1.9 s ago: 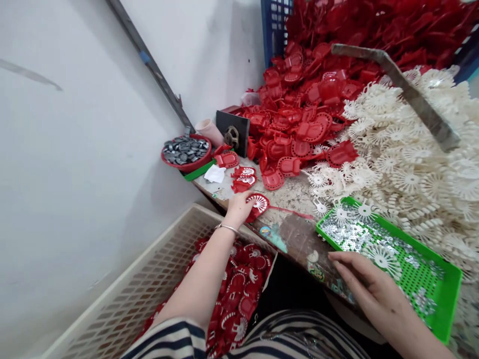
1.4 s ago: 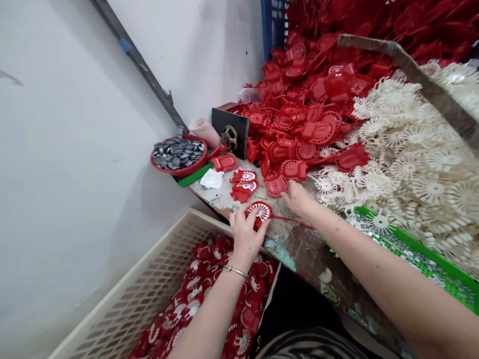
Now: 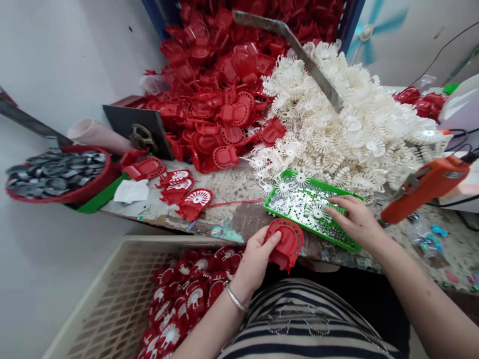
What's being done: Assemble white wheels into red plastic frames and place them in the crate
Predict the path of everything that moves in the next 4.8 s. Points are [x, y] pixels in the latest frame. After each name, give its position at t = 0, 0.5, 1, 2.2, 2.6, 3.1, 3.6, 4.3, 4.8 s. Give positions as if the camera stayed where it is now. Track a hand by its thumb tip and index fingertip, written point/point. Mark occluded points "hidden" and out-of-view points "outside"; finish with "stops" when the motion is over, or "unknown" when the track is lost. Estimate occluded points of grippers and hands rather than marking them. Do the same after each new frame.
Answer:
red plastic frame: [284, 243] [292, 237] [296, 236] [240, 220] [193, 200] [193, 202] stops
red plastic frame: [225, 157] [225, 157] [225, 157] [225, 157] [225, 157] [225, 157] [228, 155] [262, 204] [273, 227]
white spoked wheel: [320, 208] [320, 206] [294, 229] [240, 214] [192, 195] stops
left hand: [285, 232]/[286, 230] [297, 242]/[288, 221] [300, 245]/[295, 220] [238, 210]/[234, 202] [184, 192]/[184, 182] [175, 187]/[171, 181] [221, 220]/[225, 212] [248, 196]/[265, 197] [254, 211]/[273, 215]
right hand: [325, 207]/[325, 203] [321, 209]/[324, 205] [298, 229]/[294, 220] [309, 216]/[305, 211] [295, 216]/[293, 213] [244, 173]/[242, 174] [237, 154]/[238, 152] [271, 227]/[262, 228] [310, 174]/[305, 165]

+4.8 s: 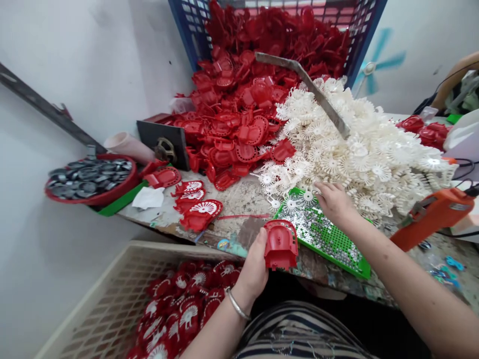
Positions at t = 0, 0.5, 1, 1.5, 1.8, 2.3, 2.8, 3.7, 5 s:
red plastic frame: [281, 244] [281, 254] [285, 256] [291, 258] [291, 262] [289, 259] [292, 259] [293, 253] [302, 262]
white spoked wheel: [312, 191] [316, 185] [315, 200] [295, 251] [296, 257] [292, 251] [293, 253] [292, 246] [302, 254]
left hand: [264, 227]/[280, 232] [266, 235]/[282, 243] unknown
right hand: [318, 193]/[312, 185] [319, 188]/[321, 189] [319, 195]/[318, 196] [294, 240]/[284, 239] [291, 246]/[282, 243] [291, 243]/[285, 232] [295, 260]/[292, 238] [299, 252]/[296, 231] [353, 266]/[343, 259]

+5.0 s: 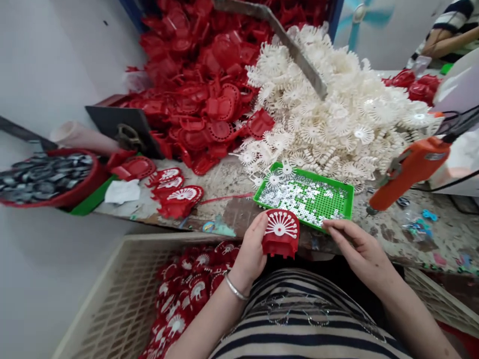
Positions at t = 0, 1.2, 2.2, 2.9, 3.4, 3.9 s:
red plastic frame: [281, 232] [275, 233] [271, 234] [270, 205] [265, 215] [264, 233]
white spoked wheel: [281, 225] [277, 225] [273, 225] [265, 200] [263, 206] [264, 222]
white spoked wheel with legs: [287, 191] [287, 191] [296, 189] [270, 193] [268, 204] [270, 222]
left hand: [269, 212]/[276, 212] [271, 214]/[276, 213] [271, 218]/[275, 213] [271, 197]/[264, 190] [270, 203]/[266, 197] [270, 222]/[274, 213]
right hand: [330, 231]/[323, 225] [317, 211]/[316, 206] [302, 176]/[301, 176] [283, 192]/[280, 180] [281, 215]/[271, 195] [272, 241]/[273, 214]

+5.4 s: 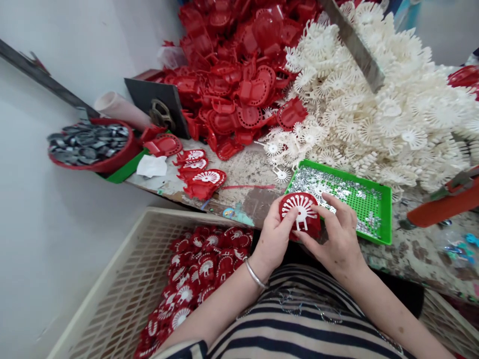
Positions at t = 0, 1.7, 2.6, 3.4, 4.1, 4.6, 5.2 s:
red plastic frame: [299, 216] [312, 228] [314, 243] [314, 240] [312, 239] [312, 240] [339, 244]
white spoked wheel: [299, 207] [313, 219] [316, 234] [316, 233] [313, 231] [314, 232] [340, 240]
white spoked wheel with legs: [300, 212] [314, 224] [316, 240] [316, 237] [314, 236] [314, 237] [340, 243]
orange electric screwdriver: [447, 202] [447, 202] [462, 188] [440, 147] [390, 149] [391, 148] [453, 168]
left hand: [297, 206]/[294, 196] [312, 218]/[311, 208] [318, 231]/[316, 223] [321, 230]/[317, 223] [317, 227]/[315, 221] [317, 229]/[316, 224] [340, 240]/[352, 231]
right hand: [300, 226]/[313, 207] [450, 202]/[463, 180] [404, 190]/[424, 195] [376, 161]/[383, 168] [340, 159]/[350, 165] [343, 157]/[352, 164] [410, 150]/[419, 167]

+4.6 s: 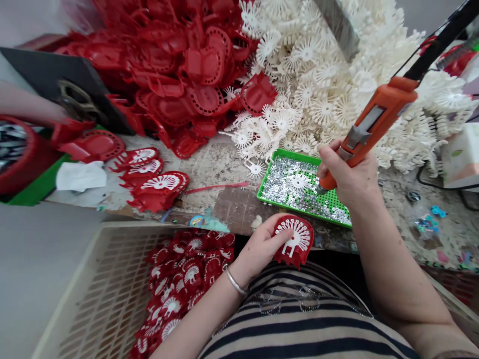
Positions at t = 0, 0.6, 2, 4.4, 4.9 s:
red plastic frame: [159, 190] [159, 190] [159, 190] [151, 194] [151, 184]
red plastic frame: [293, 240] [320, 245] [312, 250] hidden hidden
white spoked wheel: [162, 182] [162, 182] [162, 182] [152, 187] [152, 175]
white spoked wheel: [294, 231] [321, 239] [312, 237] hidden hidden
white spoked wheel with legs: [295, 236] [321, 243] [314, 243] hidden hidden
orange electric screwdriver: [369, 130] [461, 157] [442, 210] hidden hidden
left hand: [297, 229]/[296, 220] [321, 241]/[332, 227] [316, 232]/[315, 227] [168, 204]/[116, 193] [175, 187]/[117, 174]
right hand: [318, 146]/[328, 153] [401, 137]/[410, 159] [392, 208]/[387, 203] unknown

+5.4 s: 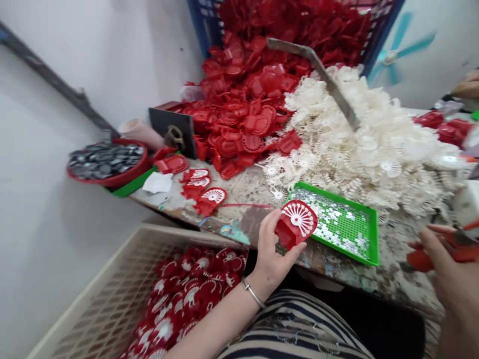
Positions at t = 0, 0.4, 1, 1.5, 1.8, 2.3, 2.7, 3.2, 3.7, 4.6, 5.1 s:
red plastic frame: [296, 223] [332, 238] [345, 274] [308, 251] [272, 239] [247, 234] [267, 233] [284, 241] [289, 244] [291, 245] [295, 248]
white spoked wheel: [298, 217] [336, 231] [346, 264] [309, 246] [272, 233] [248, 228] [268, 228] [285, 234] [289, 235] [292, 238] [296, 240]
white spoked wheel with legs: [315, 211] [315, 211] [315, 211] [315, 211] [315, 211] [315, 211] [315, 211] [319, 214] [292, 243] stops
orange electric screwdriver: [445, 249] [429, 206] stops
left hand: [301, 243]/[280, 212] [320, 261]/[305, 226] [329, 257]/[322, 243] [301, 242]/[297, 229] [268, 231]/[265, 221] [247, 227]/[246, 219] [269, 228]/[268, 218] [278, 228]/[282, 222] [289, 232]/[289, 224] [293, 237]/[289, 229] [293, 238]/[291, 231]
right hand: [417, 232]/[432, 227] [383, 254]/[391, 234] [330, 262]/[322, 249] [359, 255]/[349, 248] [322, 233]/[318, 231] [286, 185]/[285, 184] [313, 219]/[312, 204] [322, 213]/[320, 206] [291, 257]/[296, 228] [294, 256]/[299, 229] [422, 236]/outside

